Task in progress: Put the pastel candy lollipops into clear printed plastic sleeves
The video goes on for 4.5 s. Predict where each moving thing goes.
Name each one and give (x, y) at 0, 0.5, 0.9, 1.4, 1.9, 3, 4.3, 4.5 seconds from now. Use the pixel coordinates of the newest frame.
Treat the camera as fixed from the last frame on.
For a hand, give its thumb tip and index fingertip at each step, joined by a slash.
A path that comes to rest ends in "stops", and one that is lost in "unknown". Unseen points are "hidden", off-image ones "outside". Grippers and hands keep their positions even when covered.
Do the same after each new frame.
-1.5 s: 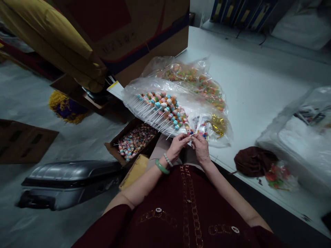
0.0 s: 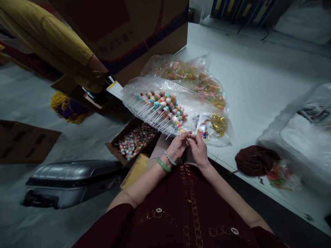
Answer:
pastel lollipop in printed sleeve: (180, 129) (181, 129) (181, 127) (182, 128) (183, 128) (189, 129) (200, 130) (201, 130)
left hand: (189, 133)/(191, 133) (191, 131)/(193, 133) (193, 132)/(196, 133) (189, 132)/(187, 133) (189, 132)/(189, 132) (197, 137)/(198, 136) (195, 140)/(195, 142) (197, 139)/(196, 141)
right hand: (187, 139)/(187, 138) (191, 141)/(189, 140) (190, 136)/(189, 140) (187, 138)/(186, 140) (189, 133)/(189, 136) (192, 139)/(192, 139) (219, 131)/(215, 130) (217, 131)/(212, 128)

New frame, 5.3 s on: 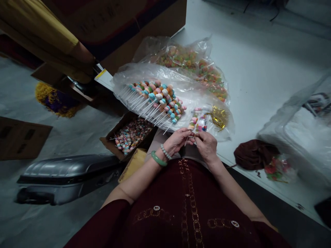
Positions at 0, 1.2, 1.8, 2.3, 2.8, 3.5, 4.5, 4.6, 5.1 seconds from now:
pastel lollipop in printed sleeve: (194, 121) (202, 124) (199, 121) (208, 141) (207, 173) (179, 142) hidden hidden hidden
left hand: (194, 132)/(193, 132) (196, 139)/(193, 139) (196, 131)/(192, 135) (196, 145)/(193, 149) (189, 152)/(184, 152) (185, 131)/(187, 141) (158, 130)/(160, 130) (164, 128)/(166, 129) (193, 133)/(194, 135)
right hand: (197, 136)/(194, 139) (194, 136)/(191, 133) (194, 133)/(196, 132) (190, 147)/(193, 146) (191, 152)/(192, 156) (184, 136)/(188, 138) (177, 130)/(174, 132) (184, 130)/(181, 131) (208, 126)/(207, 128)

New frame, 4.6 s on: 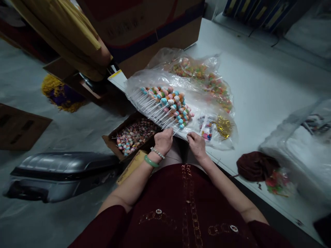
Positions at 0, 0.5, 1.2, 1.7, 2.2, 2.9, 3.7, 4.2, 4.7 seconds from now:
clear printed plastic sleeve: hidden (207, 129) (198, 136) (182, 130) (162, 135) (169, 132) (181, 127) (180, 128) (178, 128)
pastel lollipop with blue end: hidden hidden hidden hidden (183, 122) (197, 126) (197, 134) (192, 137) (187, 136)
left hand: (173, 132)/(173, 133) (200, 139)/(201, 142) (202, 136)/(196, 137) (189, 134)/(186, 136) (168, 132)/(165, 135) (172, 129)/(171, 131) (178, 125)/(182, 125) (180, 125)/(181, 125) (181, 125)/(181, 128)
right hand: (191, 136)/(188, 137) (214, 135)/(212, 137) (200, 140)/(199, 141) (187, 138)/(188, 140) (177, 132)/(174, 130) (199, 139)/(200, 136) (206, 148)/(205, 149) (202, 150)/(200, 148) (194, 147)/(194, 148)

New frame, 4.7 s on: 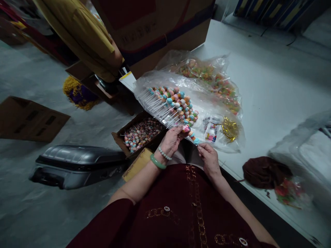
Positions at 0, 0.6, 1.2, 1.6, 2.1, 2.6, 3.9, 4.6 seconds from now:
clear printed plastic sleeve: (182, 127) (183, 127) (180, 128) (178, 128) (184, 129) (183, 131) (194, 132) (195, 129)
pastel lollipop with blue end: (191, 136) (189, 135) (187, 135) (185, 134) (188, 135) (189, 136) (195, 138) (198, 133)
left hand: (185, 125)/(185, 128) (186, 125)/(186, 128) (183, 123)/(185, 123) (179, 119)/(180, 122) (186, 123)/(187, 126) (188, 127)/(188, 128) (196, 125)/(197, 132) (201, 134)/(201, 135)

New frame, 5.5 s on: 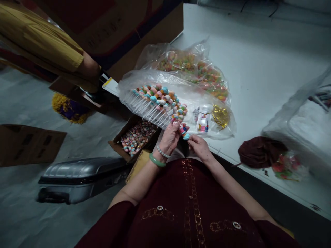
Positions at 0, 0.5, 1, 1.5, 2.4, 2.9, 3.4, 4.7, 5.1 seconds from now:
clear printed plastic sleeve: (180, 127) (182, 123) (180, 126) (182, 127) (179, 125) (179, 125) (179, 124) (181, 119) (177, 120)
pastel lollipop with blue end: (183, 132) (184, 126) (182, 130) (183, 132) (181, 126) (182, 128) (182, 126) (182, 121) (179, 124)
left hand: (180, 120)/(180, 121) (189, 127)/(189, 128) (183, 119)/(184, 121) (183, 120)/(187, 123) (188, 126)/(190, 129) (181, 120)/(179, 120) (185, 120)/(182, 122) (188, 123)/(188, 121) (179, 114)/(182, 116)
right hand: (188, 141)/(190, 144) (187, 137)/(189, 138) (185, 137)/(186, 138) (185, 134)/(184, 139) (187, 132)/(191, 139) (187, 132)/(189, 132) (187, 131)/(188, 135) (186, 129)/(186, 132) (183, 132)/(185, 135)

